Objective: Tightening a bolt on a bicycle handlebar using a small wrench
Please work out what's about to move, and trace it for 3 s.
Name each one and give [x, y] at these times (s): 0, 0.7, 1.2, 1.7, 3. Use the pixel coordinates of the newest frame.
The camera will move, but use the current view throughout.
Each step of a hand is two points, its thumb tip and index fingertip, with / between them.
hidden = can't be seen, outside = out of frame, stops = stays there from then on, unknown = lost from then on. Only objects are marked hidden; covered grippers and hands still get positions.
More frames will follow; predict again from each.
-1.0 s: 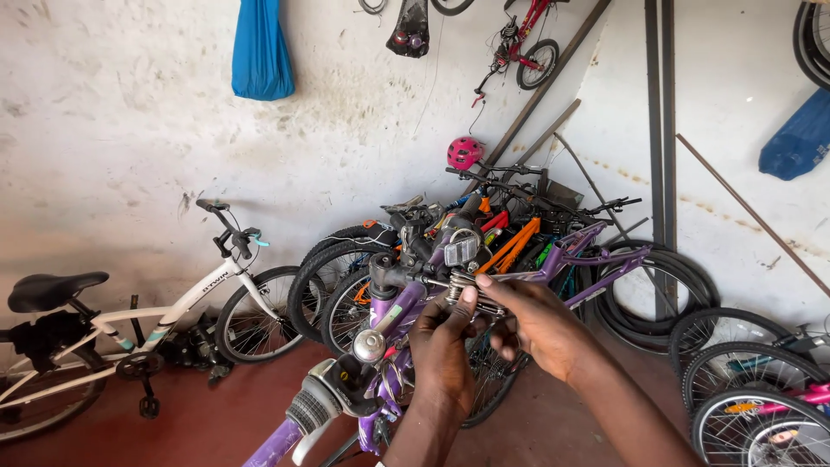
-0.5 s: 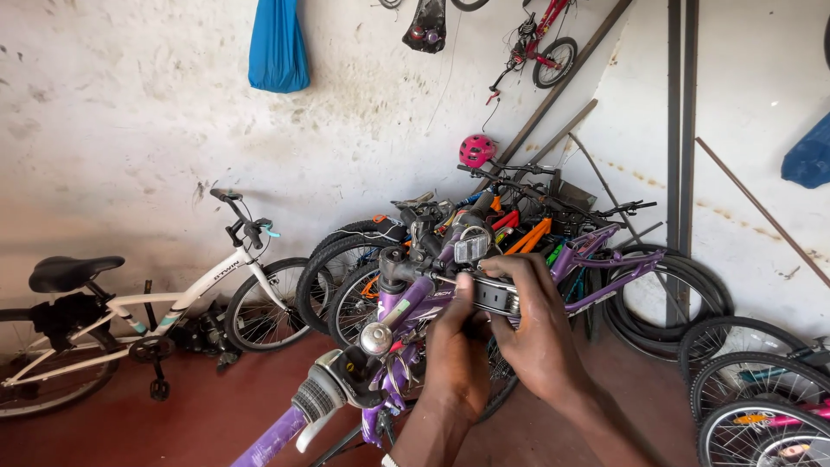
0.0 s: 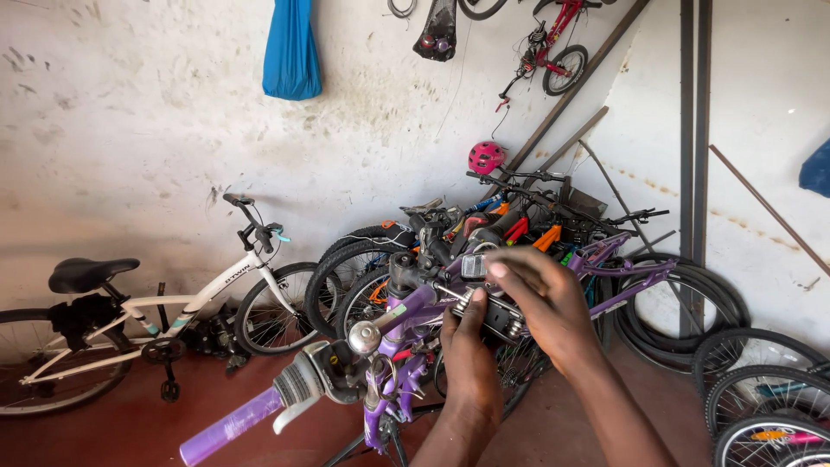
folding hex-key multi-tool: [495, 313] [476, 333] [494, 336] hidden hidden
left hand: [477, 293]/[451, 303] [459, 310]/[471, 306] [510, 348]/[505, 334] [435, 308]/[412, 288] [420, 303]/[413, 283]
right hand: [496, 271]/[486, 259] [450, 288]/[441, 273] [446, 287]/[448, 275] [434, 296]/[433, 268] [421, 285]/[421, 277]

